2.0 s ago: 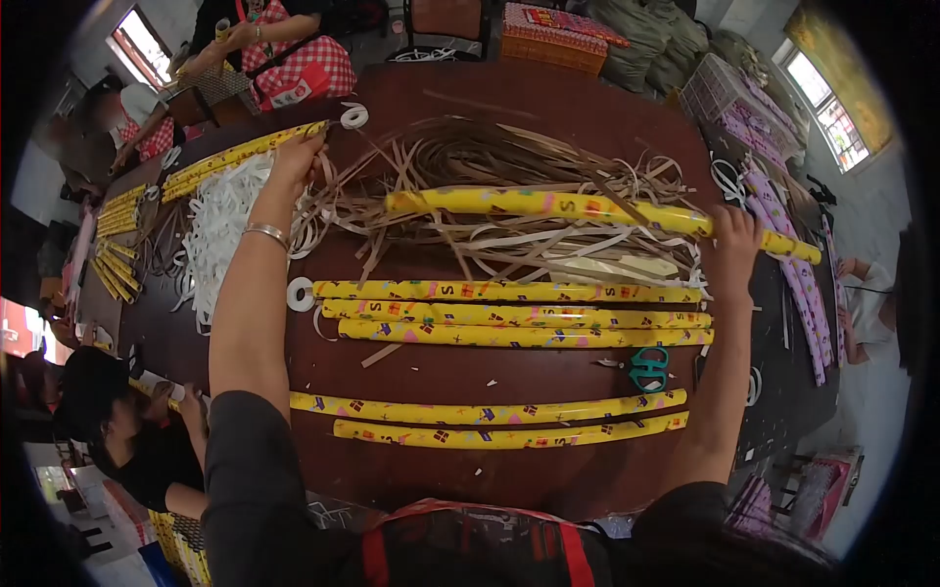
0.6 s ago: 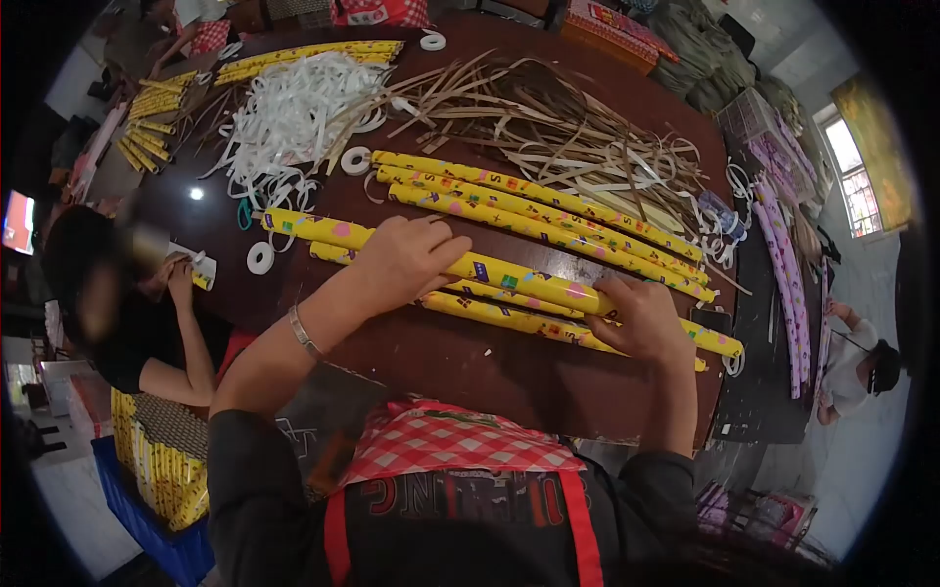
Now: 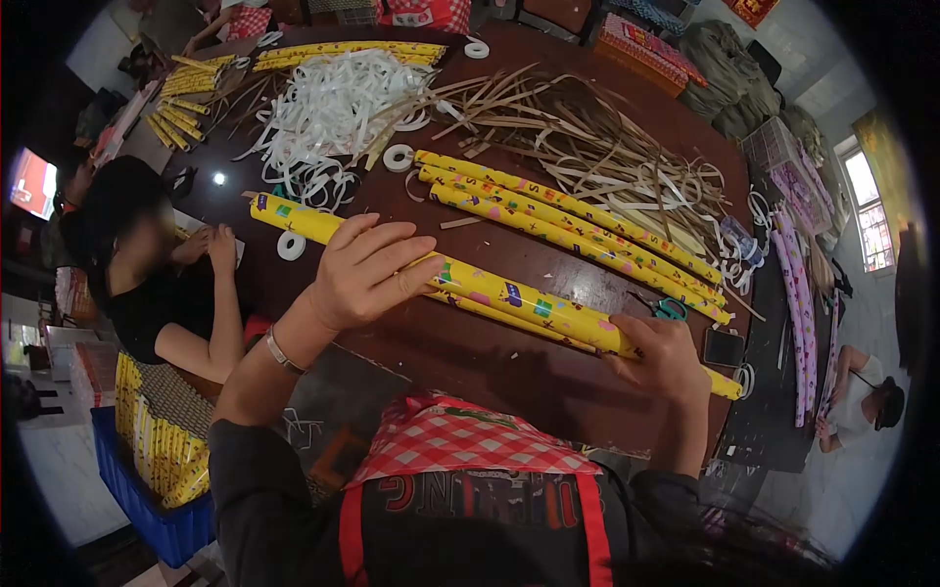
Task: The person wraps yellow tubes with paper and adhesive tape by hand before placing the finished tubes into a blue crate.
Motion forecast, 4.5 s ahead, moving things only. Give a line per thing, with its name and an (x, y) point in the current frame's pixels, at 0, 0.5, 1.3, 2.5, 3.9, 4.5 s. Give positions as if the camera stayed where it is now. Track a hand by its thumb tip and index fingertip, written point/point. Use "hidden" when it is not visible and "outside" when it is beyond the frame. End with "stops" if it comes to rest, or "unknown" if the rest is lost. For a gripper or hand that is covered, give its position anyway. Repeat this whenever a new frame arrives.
yellow wrapped tube: (496, 292) (483, 281) (420, 281) (418, 272) (516, 302) (405, 203)
left hand: (422, 281)/(433, 261) (325, 252)/(288, 220) (375, 264)/(352, 225) (296, 216)/(318, 196) (407, 251)/(439, 244) (464, 257)/(468, 227)
right hand: (614, 357)/(616, 323) (617, 361)/(624, 329) (558, 353)/(563, 327) (541, 346)/(545, 309) (579, 353)/(581, 310) (531, 367)/(538, 315)

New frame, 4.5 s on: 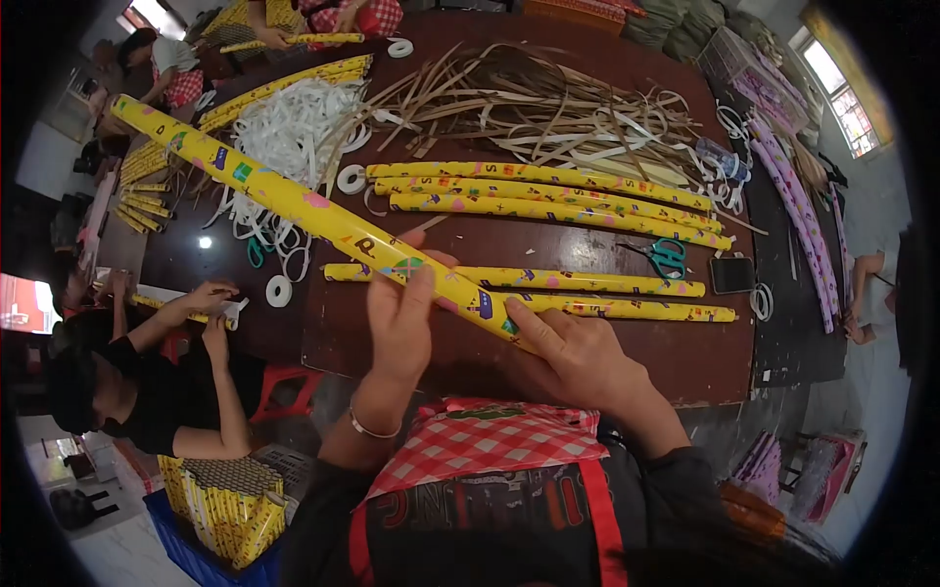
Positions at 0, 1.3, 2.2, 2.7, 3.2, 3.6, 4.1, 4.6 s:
yellow wrapped tube: (345, 232) (332, 247) (342, 254) (333, 241) (233, 204) (215, 224) (219, 234) (327, 94)
left hand: (418, 268)/(416, 235) (476, 330)/(462, 301) (470, 326)/(479, 321) (469, 331)/(466, 312) (414, 337)/(403, 329) (399, 327)/(387, 328) (412, 312)/(410, 306) (435, 330)/(439, 280)
right hand: (522, 355)/(511, 303) (513, 381)/(503, 332) (499, 385)/(491, 334) (503, 385)/(504, 343) (450, 390)/(446, 347) (449, 382)/(447, 343) (455, 354)/(451, 318) (462, 373)/(456, 341)

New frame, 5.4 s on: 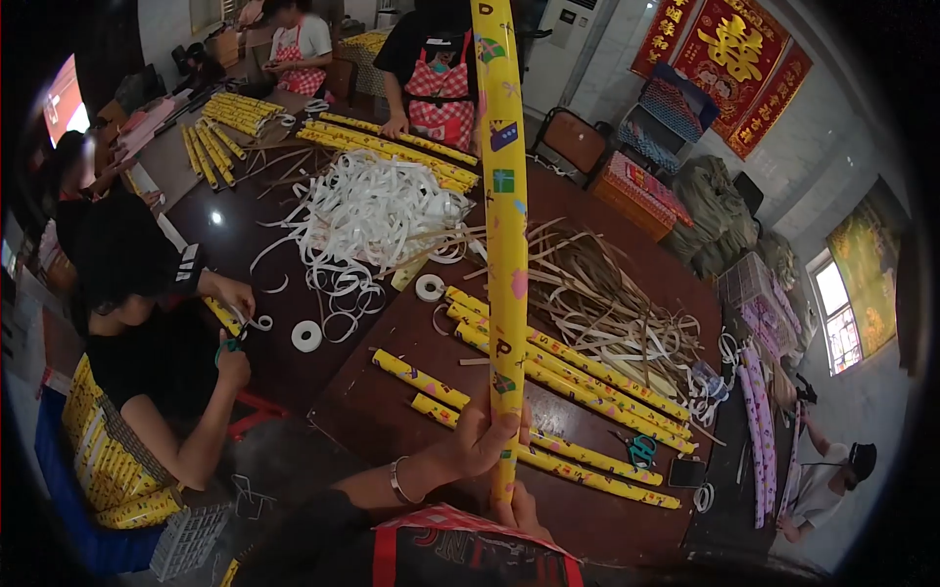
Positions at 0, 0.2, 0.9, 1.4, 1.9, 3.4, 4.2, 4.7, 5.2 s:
yellow wrapped tube: (507, 227) (528, 263) (572, 441) (568, 433) (568, 429) (543, 435) (470, 413) (449, 453) (452, 465)
left hand: (513, 419)/(525, 384) (531, 431)/(542, 399) (555, 457)/(589, 415) (550, 451)/(588, 417) (554, 427)/(577, 411) (520, 433)/(545, 412) (540, 470)/(532, 457) (542, 491)/(532, 483) (533, 491)/(525, 488)
right hand: (496, 498)/(492, 482) (504, 510)/(507, 484) (586, 542)/(605, 525) (592, 525)/(581, 512) (589, 533)/(571, 516) (583, 534)/(594, 511) (583, 519)/(592, 510) (592, 519)/(602, 511) (593, 519)/(603, 512)

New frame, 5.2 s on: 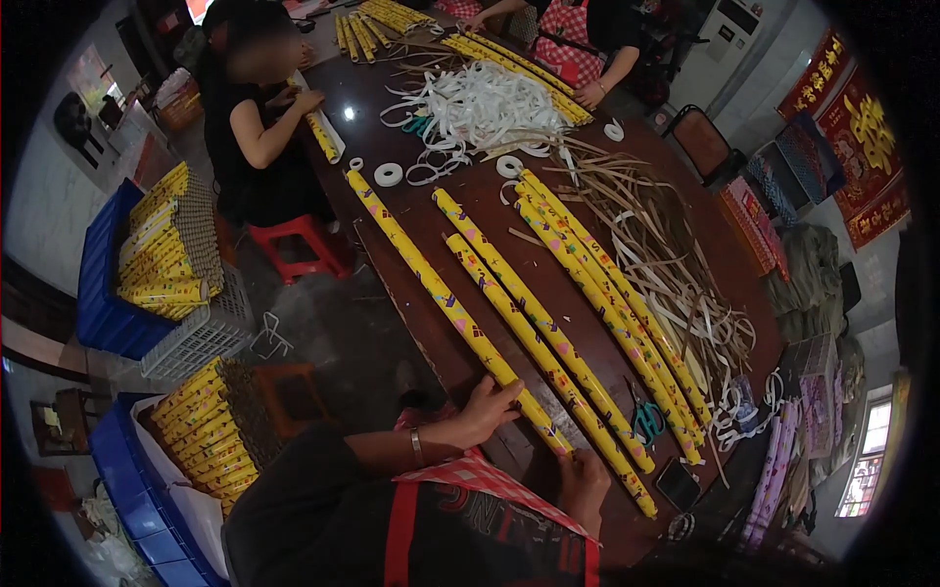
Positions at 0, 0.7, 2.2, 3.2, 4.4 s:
yellow wrapped tube: (455, 313) (553, 361) (529, 379) (546, 394) (518, 374)
left hand: (519, 382)/(514, 381) (526, 353)/(546, 335) (557, 437)/(563, 429) (537, 411)/(558, 395) (521, 398)/(541, 387)
right hand: (563, 458)/(577, 455) (602, 470)/(626, 473) (514, 399)/(525, 368) (568, 442)/(584, 427) (687, 477)/(692, 474)

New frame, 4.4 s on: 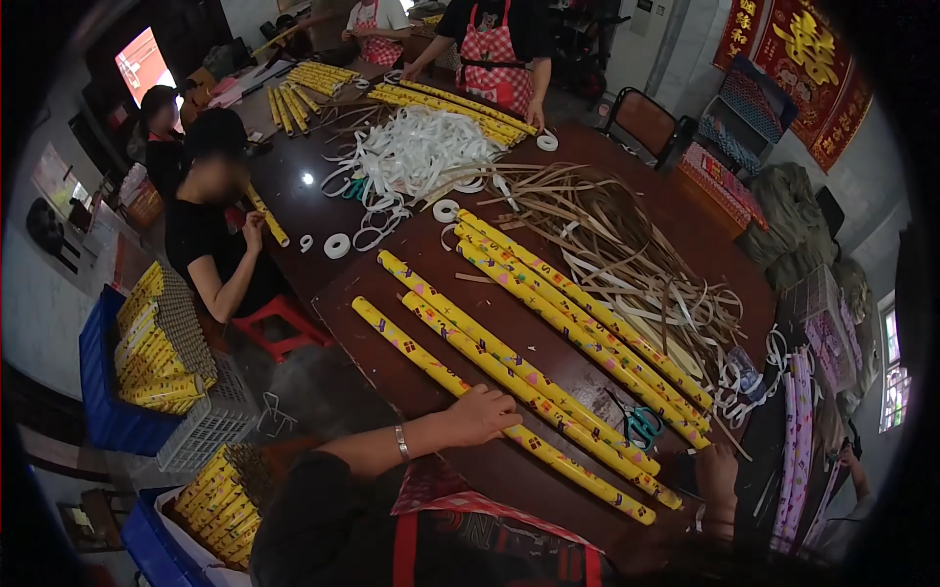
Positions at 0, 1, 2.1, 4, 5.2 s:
yellow wrapped tube: (492, 414) (522, 414) (627, 328) hidden hidden
yellow wrapped tube: (514, 362) (514, 362) (602, 312) hidden hidden
yellow wrapped tube: (536, 402) (536, 402) (605, 322) hidden hidden
left hand: (500, 435)/(516, 421) (521, 432)/(543, 413) (521, 272)/(568, 243) (243, 448)/(241, 438) (188, 368)/(187, 367)
right hand: (701, 466)/(705, 461) (583, 472)/(598, 425) (663, 377)/(671, 323) (630, 166)/(630, 158) (151, 216)/(153, 201)

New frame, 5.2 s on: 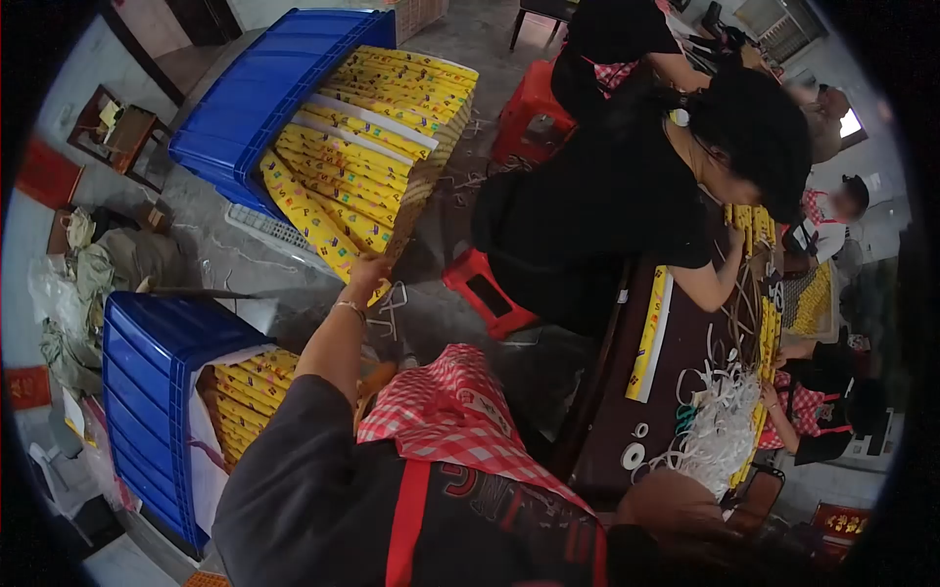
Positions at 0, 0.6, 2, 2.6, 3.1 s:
yellow tube with loose paper flap: hidden hidden (492, 517) outside outside
left hand: (390, 270)/(389, 261) (371, 150)/(373, 163) (450, 469)/(478, 451) outside outside
right hand: (698, 509)/(721, 488) (515, 462)/(538, 440) (524, 573)/(534, 570) outside outside

